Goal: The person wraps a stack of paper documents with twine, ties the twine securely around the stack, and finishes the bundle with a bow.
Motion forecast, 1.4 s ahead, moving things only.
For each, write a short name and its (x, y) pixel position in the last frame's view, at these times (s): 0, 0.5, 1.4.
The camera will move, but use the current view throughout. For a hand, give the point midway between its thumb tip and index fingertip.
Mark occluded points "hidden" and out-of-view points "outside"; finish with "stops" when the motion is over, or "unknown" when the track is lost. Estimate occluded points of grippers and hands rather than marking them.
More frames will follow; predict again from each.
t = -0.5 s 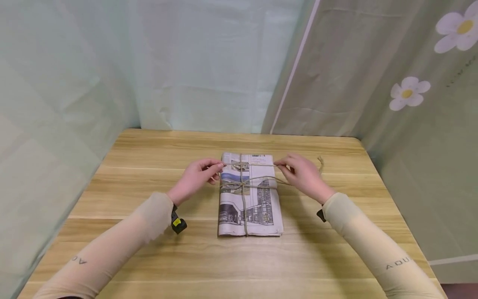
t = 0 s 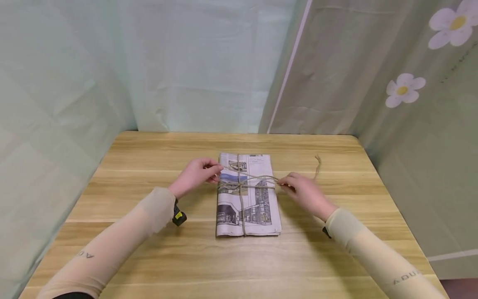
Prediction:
left hand: (214, 170) (220, 165) (227, 167)
right hand: (271, 187) (267, 201) (277, 205)

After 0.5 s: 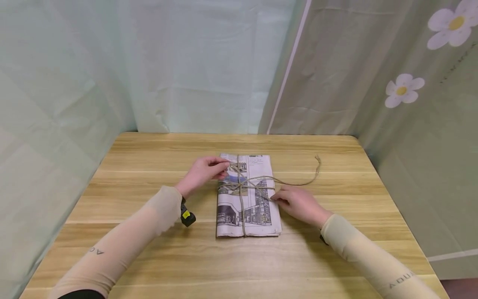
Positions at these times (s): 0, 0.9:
right hand: (266, 201) (277, 206)

